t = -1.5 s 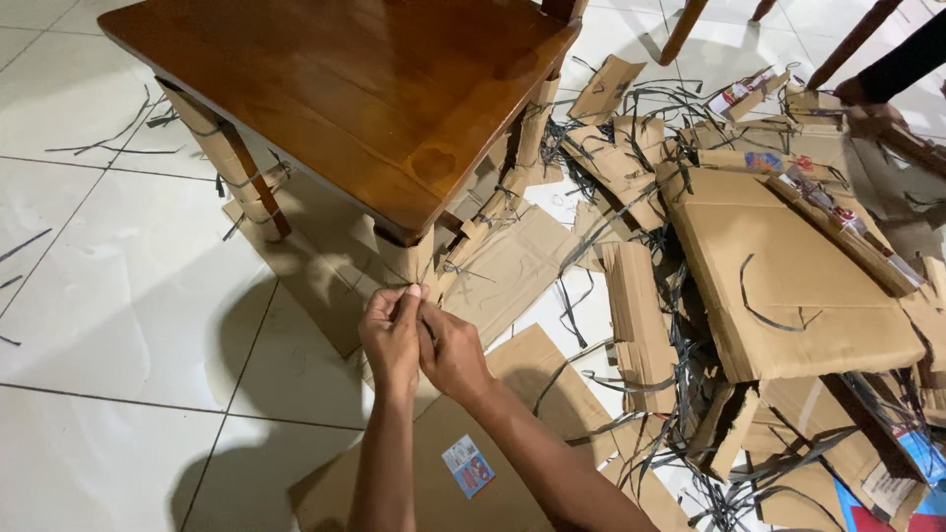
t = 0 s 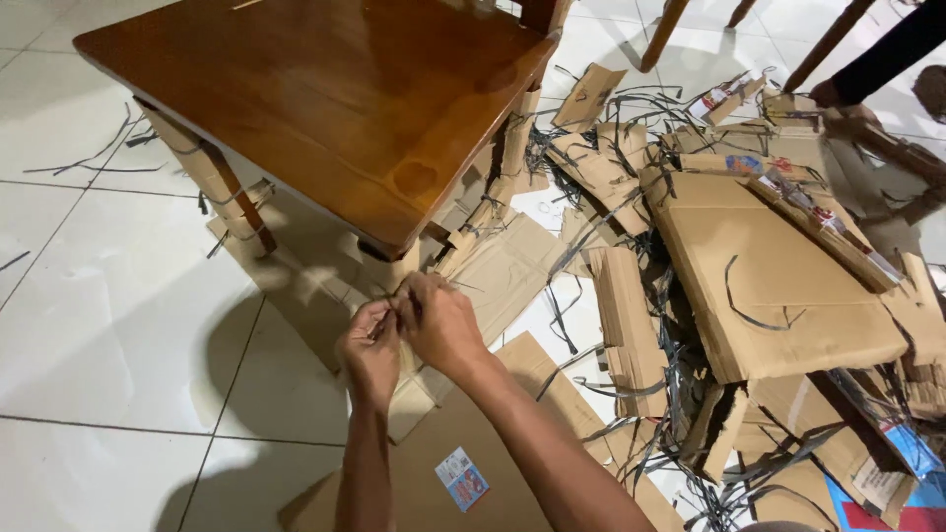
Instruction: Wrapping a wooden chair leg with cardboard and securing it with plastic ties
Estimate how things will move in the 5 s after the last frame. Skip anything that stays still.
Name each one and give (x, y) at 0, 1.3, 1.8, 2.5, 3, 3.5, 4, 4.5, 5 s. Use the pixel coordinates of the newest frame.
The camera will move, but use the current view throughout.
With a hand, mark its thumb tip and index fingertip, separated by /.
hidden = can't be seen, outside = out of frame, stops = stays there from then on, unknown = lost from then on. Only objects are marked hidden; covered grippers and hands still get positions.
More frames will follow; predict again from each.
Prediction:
left hand: (397, 314)/(398, 308) (384, 306)/(386, 315) (393, 301)/(388, 308) (395, 310)/(394, 309) (390, 311)/(390, 312) (364, 301)/(368, 299) (375, 307)/(371, 304) (379, 308)/(385, 310) (365, 297)/(368, 299)

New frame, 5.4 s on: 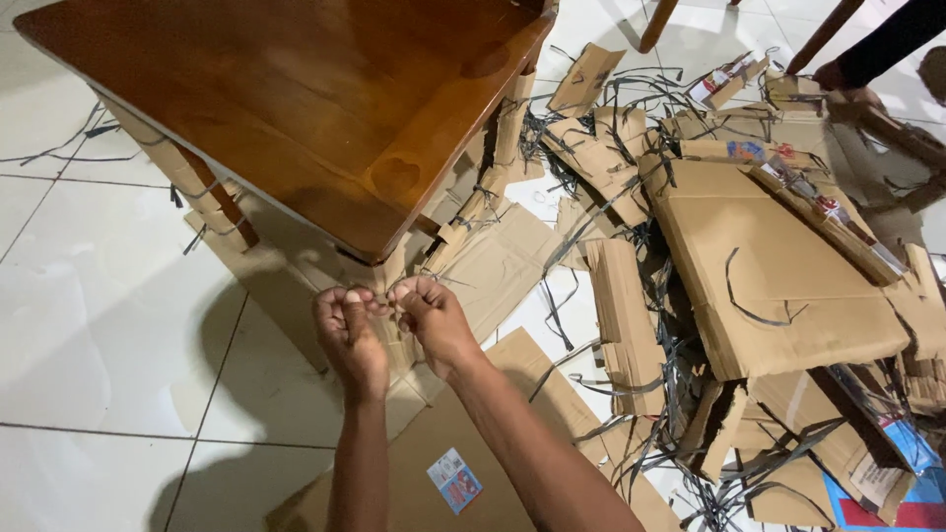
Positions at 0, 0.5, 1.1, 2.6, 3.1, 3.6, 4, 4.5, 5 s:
left hand: (348, 295)/(350, 296) (364, 315)/(364, 316) (380, 313)/(381, 317) (374, 299)/(376, 297) stops
right hand: (397, 290)/(392, 294) (389, 300)/(387, 298) (386, 301)/(382, 293) (392, 299)/(400, 294) (386, 306)/(383, 305) stops

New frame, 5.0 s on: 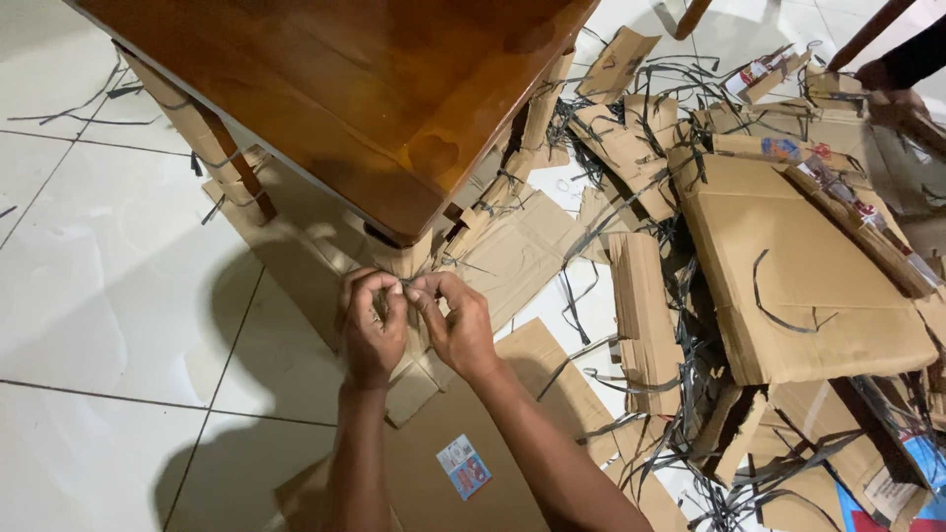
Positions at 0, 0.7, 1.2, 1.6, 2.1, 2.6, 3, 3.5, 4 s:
left hand: (395, 284)/(394, 283) (391, 283)/(392, 283) (406, 286)/(409, 289) (410, 286)/(411, 299) (405, 285)/(406, 292) (395, 289)/(394, 293) (399, 324)/(372, 294) (426, 321)/(380, 290) (421, 325)/(382, 299)
right hand: (411, 291)/(413, 290) (411, 301)/(412, 309) (407, 303)/(409, 308) (407, 305)/(409, 313) (399, 320)/(401, 329) (411, 334)/(412, 346) (448, 340)/(446, 336) (434, 299)/(440, 290) (432, 302)/(439, 300)

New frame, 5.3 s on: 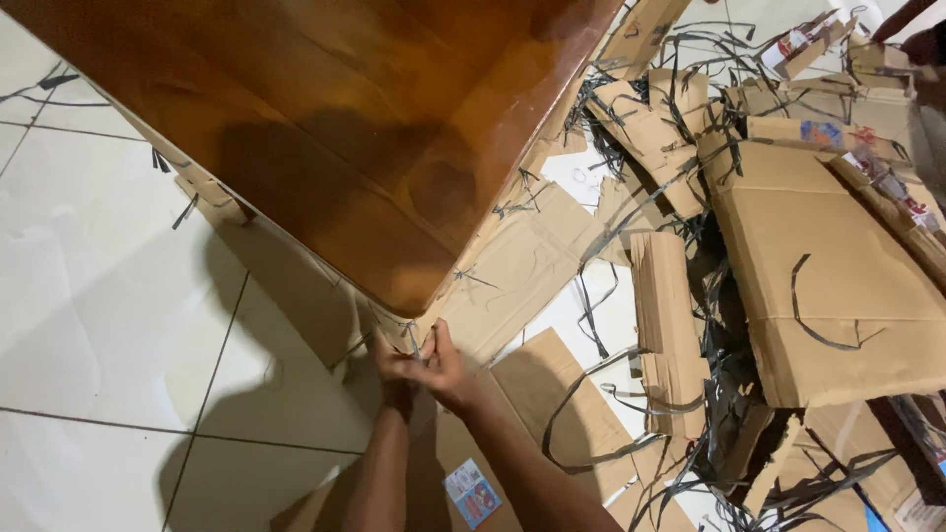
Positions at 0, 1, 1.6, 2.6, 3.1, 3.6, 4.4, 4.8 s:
left hand: (436, 326)/(390, 312) (396, 335)/(397, 315) (403, 332)/(405, 311) (415, 331)/(367, 302) (408, 335)/(382, 304) (422, 325)/(403, 293) (429, 313)/(380, 282) (442, 361)/(414, 365)
right hand: (407, 368)/(425, 333) (389, 354)/(429, 321) (375, 322)/(397, 282) (378, 337)/(387, 284) (388, 338)/(412, 307) (421, 353)/(452, 309) (594, 392)/(597, 381) (632, 413)/(645, 401)

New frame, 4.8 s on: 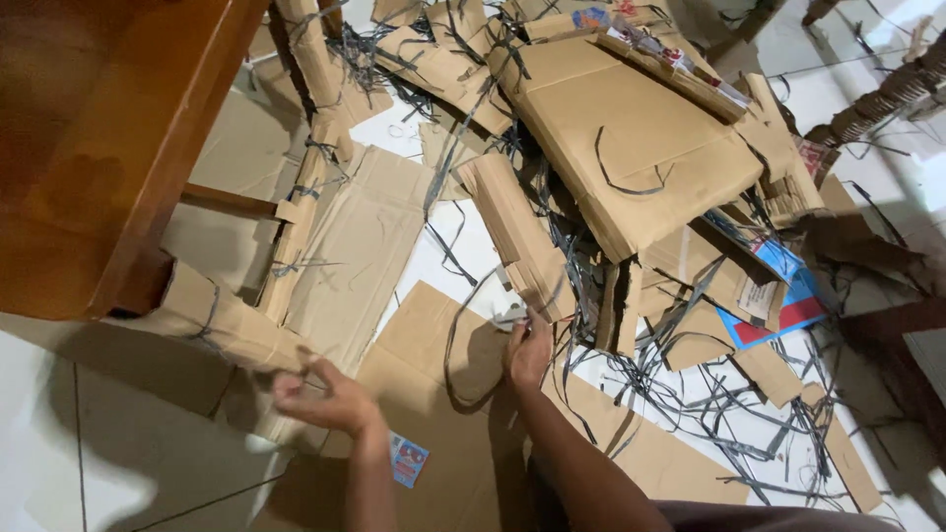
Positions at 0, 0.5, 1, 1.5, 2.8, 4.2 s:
long black plastic strap: (448, 359) (453, 351) (441, 337) (368, 298) (439, 372) (528, 391)
left hand: (312, 356)/(286, 373) (461, 368)/(448, 360) (434, 320)/(428, 315) (372, 302)/(376, 311) (424, 365)/(431, 350) (523, 351)/(528, 349)
right hand: (519, 323)/(526, 307) (528, 316)/(538, 295) (455, 361)/(452, 357) (394, 420)/(400, 424) (462, 287)/(462, 280) (635, 403)/(629, 395)

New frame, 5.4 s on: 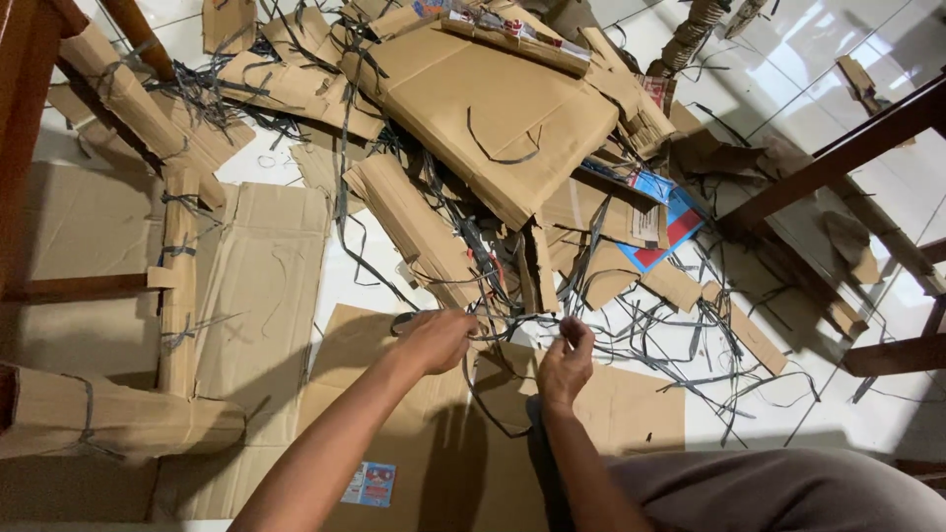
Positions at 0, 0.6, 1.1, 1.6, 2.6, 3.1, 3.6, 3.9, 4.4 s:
long black plastic strap: (473, 377) (476, 384) (454, 408) (454, 408) hidden hidden hidden hidden hidden
black plastic tie strip: hidden hidden (499, 327) (495, 341) (362, 371) (262, 335) (186, 377) (183, 375) (188, 416)
left hand: (465, 345)/(471, 340) (480, 344)/(492, 316) (469, 326)/(467, 331) (473, 315)/(472, 301) (316, 317)/(331, 316) (210, 484)/(180, 469) (126, 441)/(104, 419) (126, 438)/(131, 446) (138, 453)/(162, 450)
right hand: (558, 339)/(571, 321) (561, 338)/(574, 319) (530, 330)/(532, 315) (532, 353)/(529, 342) (386, 380)/(392, 394) (301, 357)/(290, 346) (177, 386)/(150, 387) (191, 386)/(165, 397) (193, 396)/(192, 408)

